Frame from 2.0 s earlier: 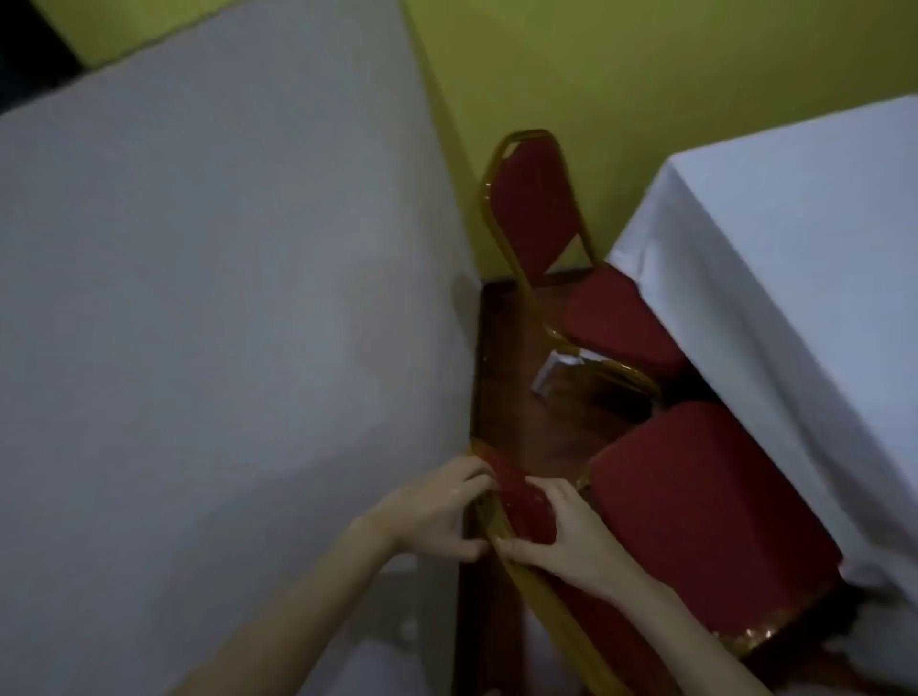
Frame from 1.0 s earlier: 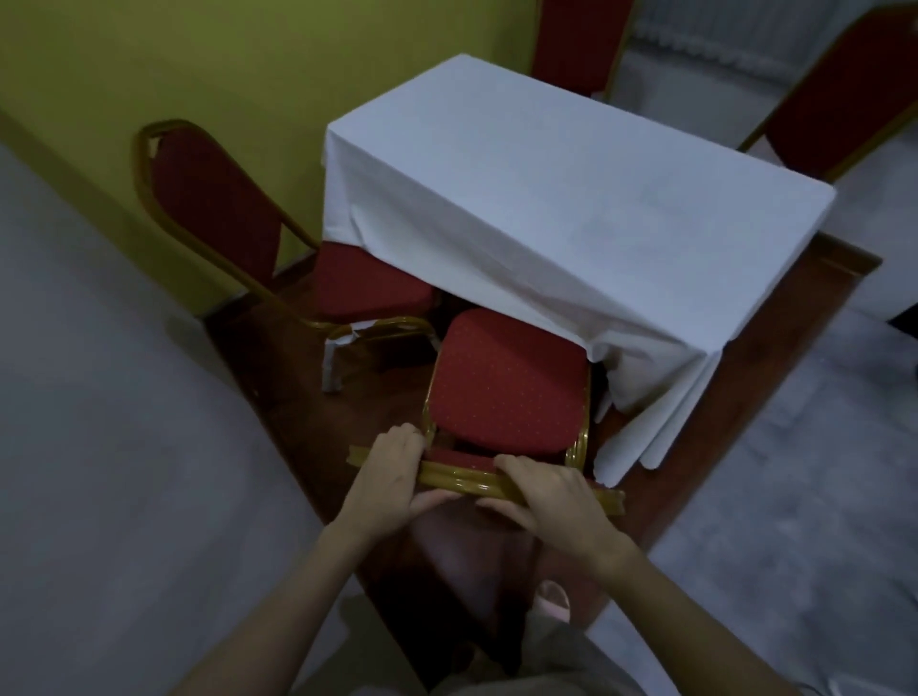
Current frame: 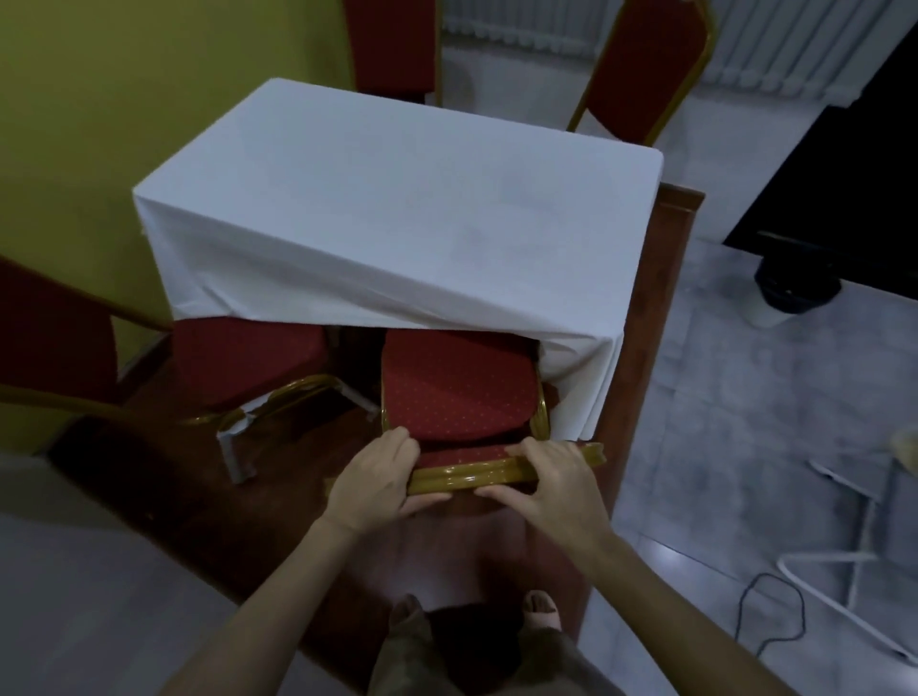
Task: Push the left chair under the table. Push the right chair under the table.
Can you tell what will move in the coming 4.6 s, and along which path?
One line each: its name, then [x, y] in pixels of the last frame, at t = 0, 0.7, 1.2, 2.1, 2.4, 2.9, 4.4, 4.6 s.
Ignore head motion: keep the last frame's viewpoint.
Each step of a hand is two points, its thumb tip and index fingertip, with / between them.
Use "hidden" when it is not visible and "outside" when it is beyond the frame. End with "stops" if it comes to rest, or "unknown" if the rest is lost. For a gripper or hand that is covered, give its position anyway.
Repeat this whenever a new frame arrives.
red padded chair with gold frame: [462, 423] [410, 368] [413, 338] [400, 335] stops
red padded chair with gold frame: [165, 366] [165, 366] [165, 366] [165, 366] [165, 366] [165, 366] [197, 355] [212, 353]
left hand: [449, 481]/[410, 462] [332, 364]/[322, 357] [356, 317]/[340, 308] [208, 307]/[206, 270] [31, 311]/[19, 276] outside outside outside
right hand: [479, 485]/[512, 463] [372, 376]/[407, 378] [395, 325]/[425, 330] [226, 262]/[254, 235] [28, 277]/[61, 243] outside outside outside

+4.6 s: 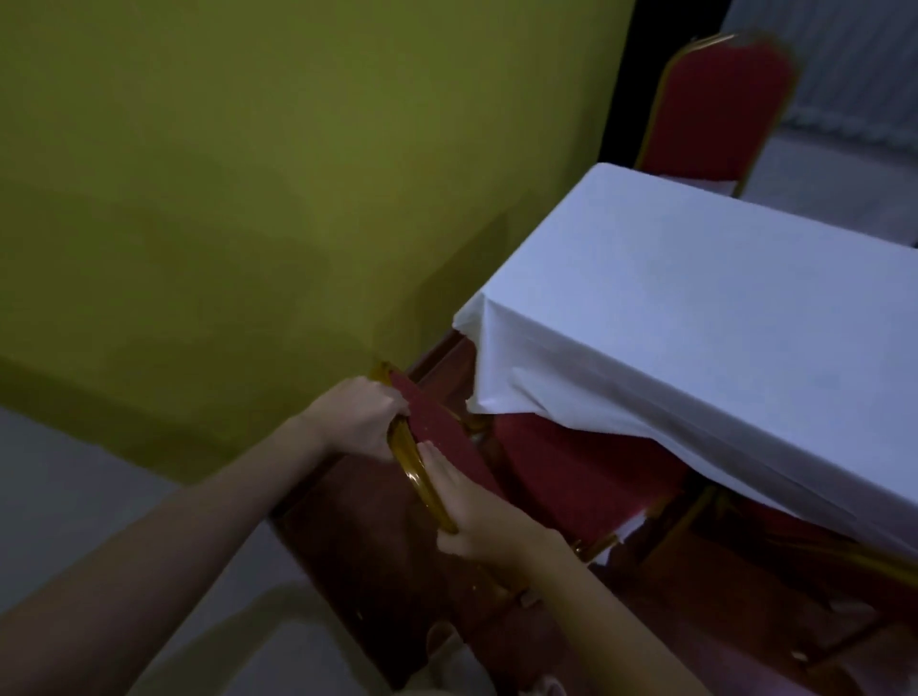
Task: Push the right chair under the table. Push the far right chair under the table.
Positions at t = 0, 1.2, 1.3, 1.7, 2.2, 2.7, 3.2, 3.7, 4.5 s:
red padded chair with gold frame: [502, 474] [605, 464] [606, 455] [614, 422] [619, 401] [648, 412] hidden hidden hidden
left hand: [402, 446]/[396, 425] [593, 452]/[573, 424] [591, 436]/[574, 407] [603, 384]/[585, 359] [603, 371]/[580, 359] [643, 362]/[639, 355] outside outside outside
right hand: [442, 529]/[425, 439] [622, 466]/[646, 483] [620, 454]/[643, 469] [630, 404]/[652, 421] [630, 389]/[659, 402] [683, 396]/[715, 389] outside unknown

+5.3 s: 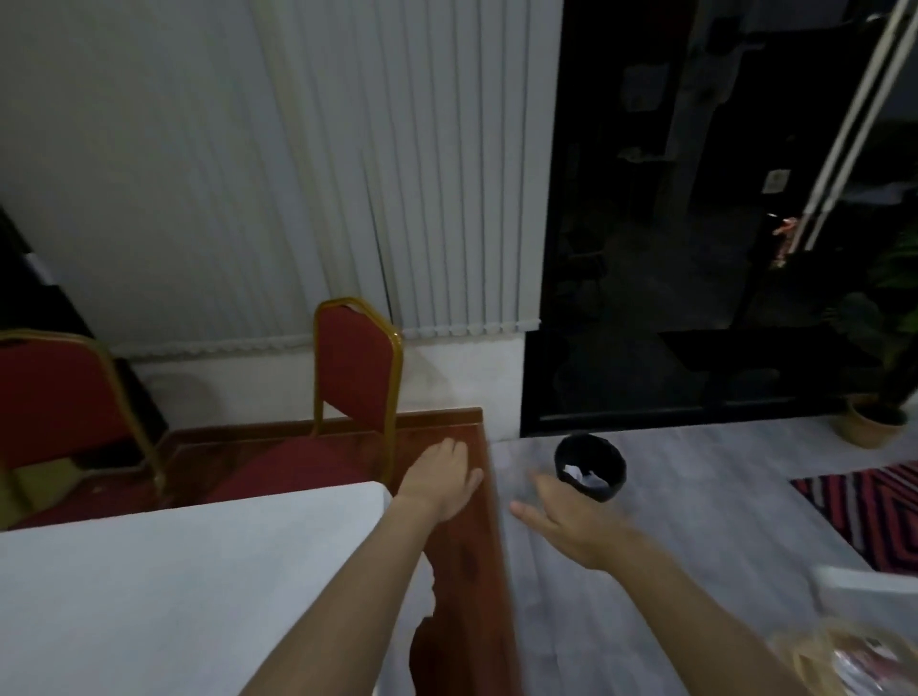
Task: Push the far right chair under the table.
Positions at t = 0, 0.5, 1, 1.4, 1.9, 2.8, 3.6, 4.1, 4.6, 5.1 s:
red padded chair with gold frame: [330, 423] [330, 423] [330, 423] [330, 423] [330, 423] [334, 382] [338, 377] [338, 376] [339, 368] [316, 377]
left hand: [478, 465]/[462, 451] [413, 367]/[400, 363] [396, 336]/[386, 334] [378, 307]/[365, 305] [358, 296]/[337, 296] [359, 291]/[338, 314] [372, 304]/[369, 324] [375, 315]/[373, 328] [367, 304]/[365, 321] [333, 321]/[336, 333]
right hand: [508, 499]/[520, 469] [432, 346]/[441, 333] [417, 316]/[420, 310] [407, 284]/[408, 285] [369, 275]/[363, 275] [356, 293]/[322, 301] [356, 296]/[344, 307] [356, 302]/[344, 313] [345, 298]/[332, 315] [309, 307]/[296, 322]

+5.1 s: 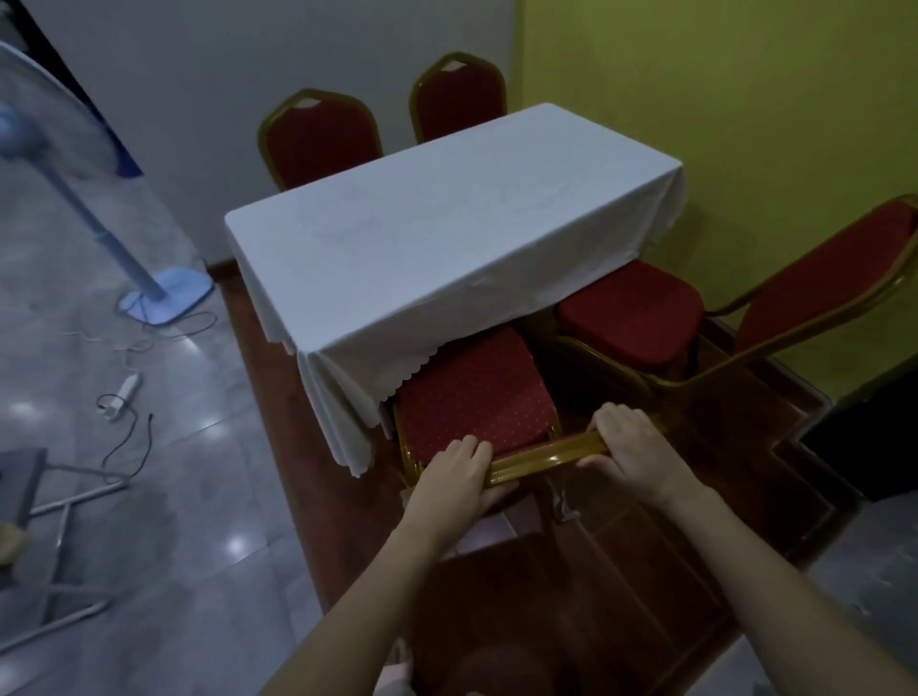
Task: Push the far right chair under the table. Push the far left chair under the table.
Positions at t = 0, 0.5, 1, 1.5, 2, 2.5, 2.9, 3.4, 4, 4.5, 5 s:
red padded chair with gold frame: [495, 428] [502, 417] [500, 424] [501, 425] [516, 389] [512, 394] [512, 388] [507, 400] stops
left hand: [516, 477]/[490, 462] [527, 432]/[491, 436] [530, 435]/[491, 434] [558, 422]/[520, 431] [623, 355]/[586, 367] [603, 367]/[566, 377] [612, 362]/[576, 372] [759, 263]/[728, 262] [895, 223]/[869, 222] outside/[900, 209] outside/[898, 233]
right hand: [576, 448]/[596, 441] [582, 403]/[600, 400] [584, 405]/[601, 402] [611, 399]/[614, 389] [663, 320]/[657, 321] [648, 331]/[648, 332] [654, 331]/[647, 328] [826, 246]/[808, 249] outside outside outside/[903, 192]

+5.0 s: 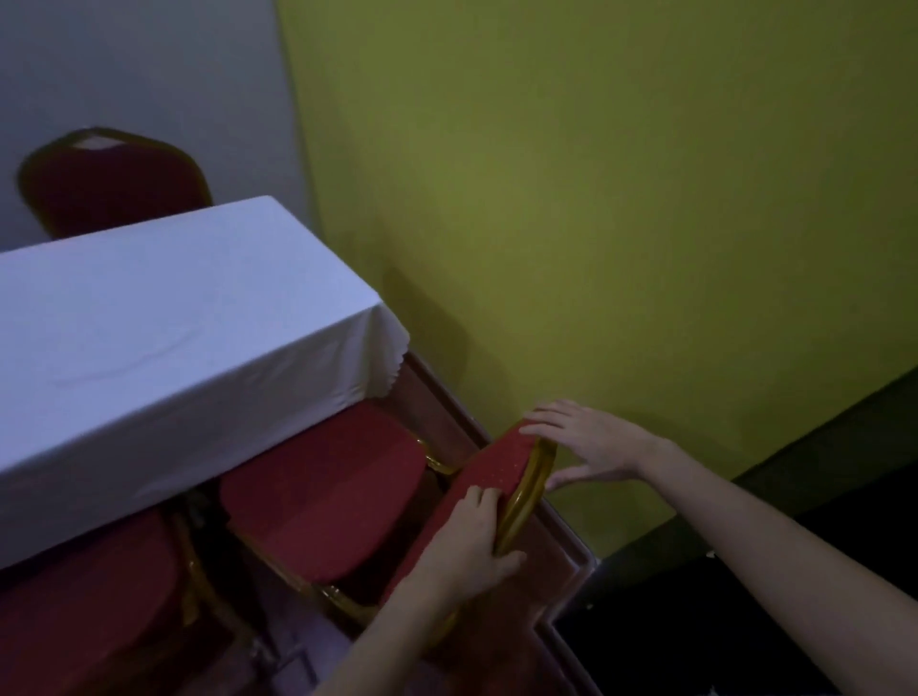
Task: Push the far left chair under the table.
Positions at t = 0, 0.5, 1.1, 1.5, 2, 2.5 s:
red padded chair with gold frame: [409, 517] [399, 517] [352, 522] [322, 520] [313, 519] [311, 509]
left hand: [527, 553]/[501, 495] [508, 555]/[490, 544] [404, 604]/[385, 592] [299, 619]/[280, 606] [279, 614]/[262, 595] [299, 561]/[262, 564]
right hand: [540, 483]/[520, 423] [536, 470]/[536, 442] [456, 518]/[470, 484] [375, 541]/[398, 504] [360, 540]/[385, 504] [351, 519]/[376, 480]

